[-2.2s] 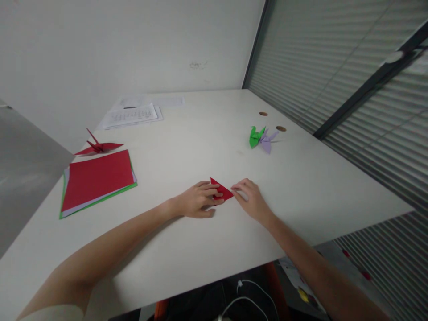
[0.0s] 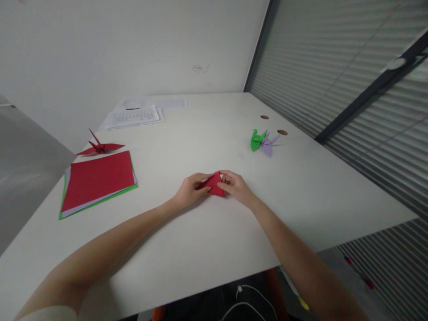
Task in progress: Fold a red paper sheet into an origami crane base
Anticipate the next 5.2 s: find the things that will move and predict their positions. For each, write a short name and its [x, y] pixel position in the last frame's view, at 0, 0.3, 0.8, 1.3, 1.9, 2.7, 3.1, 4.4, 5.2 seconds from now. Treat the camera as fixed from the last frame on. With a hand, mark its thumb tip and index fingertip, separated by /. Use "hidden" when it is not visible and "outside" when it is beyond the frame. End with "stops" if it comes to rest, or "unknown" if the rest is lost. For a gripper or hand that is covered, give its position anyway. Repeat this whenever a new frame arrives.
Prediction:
left hand: [212, 188]/[214, 176] [209, 187]/[212, 173] [216, 201]/[219, 186] [211, 196]/[214, 191] [209, 211]/[217, 200] [207, 206]/[213, 202] [208, 206]/[212, 200] [210, 209]/[220, 199] [210, 209]/[220, 198]
right hand: [217, 184]/[214, 176] [220, 179]/[221, 179] [219, 183]/[217, 185] [217, 191]/[212, 190] [220, 189]/[220, 191] [218, 185]/[222, 188] [218, 186]/[222, 188] [218, 184]/[225, 188] [221, 183]/[226, 187]

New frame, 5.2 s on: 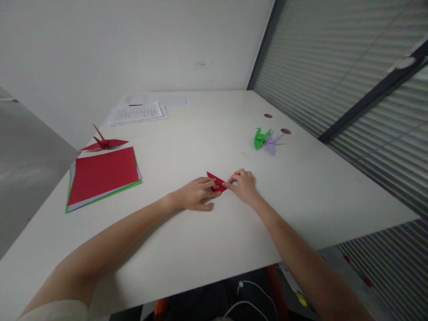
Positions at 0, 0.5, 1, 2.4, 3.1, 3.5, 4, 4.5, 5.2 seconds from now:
folded red origami paper: [217, 184] [218, 185] [217, 184] [214, 186] [215, 187] [217, 188] [216, 185] [216, 185] [217, 193]
left hand: [213, 206]/[222, 196] [212, 206]/[220, 197] [212, 206]/[220, 197] [215, 196]/[220, 178] [216, 195]/[221, 182] [217, 196]/[221, 183] [218, 195]/[219, 174] [215, 191]/[215, 183] [214, 192]/[221, 184]
right hand: [223, 181]/[228, 185] [228, 178]/[235, 183] [220, 189]/[228, 187] [224, 188]/[226, 188] [229, 188]/[232, 189] [232, 187]/[235, 188] [227, 180]/[219, 180] [222, 186]/[222, 185] [220, 187]/[217, 182]

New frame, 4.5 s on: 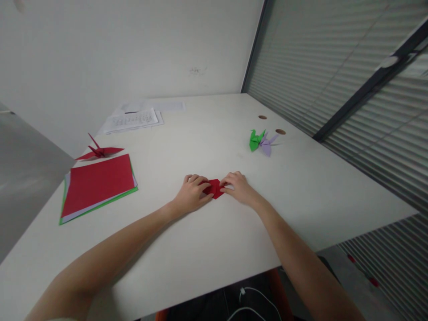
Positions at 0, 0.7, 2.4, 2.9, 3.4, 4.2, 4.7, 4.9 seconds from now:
folded red origami paper: [214, 188] [216, 197] [216, 195] [215, 194] [216, 194] [216, 196] [215, 195] [213, 190]

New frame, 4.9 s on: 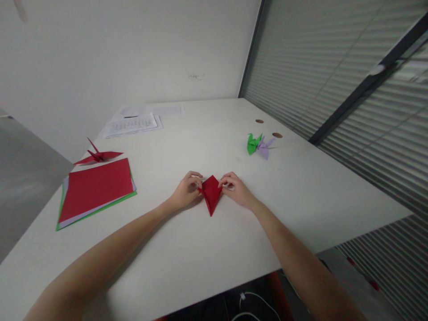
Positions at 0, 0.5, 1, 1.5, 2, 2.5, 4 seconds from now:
folded red origami paper: [211, 193] [212, 187] [212, 188] [212, 191] [215, 202] [213, 194] [216, 188]
left hand: [199, 190]/[200, 191] [200, 182]/[198, 188] [203, 187]/[204, 176] [203, 185]/[202, 175] [206, 191]/[206, 190] [215, 205]/[215, 176] [206, 184]/[201, 171]
right hand: [222, 188]/[219, 188] [226, 182]/[225, 179] [220, 185]/[220, 177] [219, 184]/[217, 180] [216, 190]/[215, 187] [219, 189]/[222, 185] [222, 180]/[224, 177]

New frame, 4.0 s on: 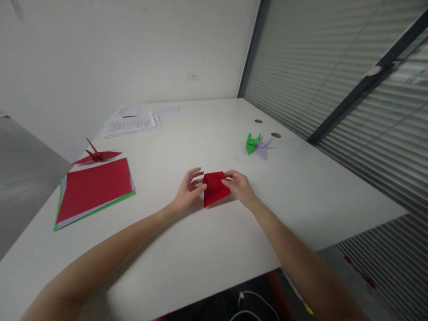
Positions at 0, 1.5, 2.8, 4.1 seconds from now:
left hand: [205, 183]/[200, 171] [205, 183]/[206, 175] [209, 185]/[209, 183] [203, 180]/[198, 168]

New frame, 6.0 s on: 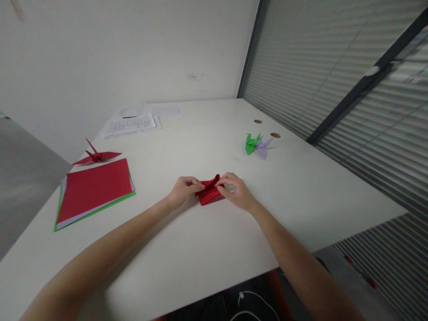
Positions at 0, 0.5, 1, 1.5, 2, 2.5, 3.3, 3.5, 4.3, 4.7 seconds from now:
left hand: [206, 186]/[201, 189] [204, 182]/[206, 180] [194, 183]/[201, 175] [194, 181]/[201, 176] [201, 177]/[202, 169] [202, 179]/[206, 170] [207, 188]/[204, 168] [207, 188]/[207, 170] [206, 186]/[201, 167] [207, 188]/[204, 168]
right hand: [218, 187]/[216, 189] [213, 199]/[206, 194] [203, 213]/[203, 191] [202, 218]/[205, 197] [202, 213]/[207, 202] [203, 208]/[201, 189] [211, 193]/[206, 187] [208, 197]/[204, 188] [211, 187]/[206, 186] [211, 187]/[206, 186]

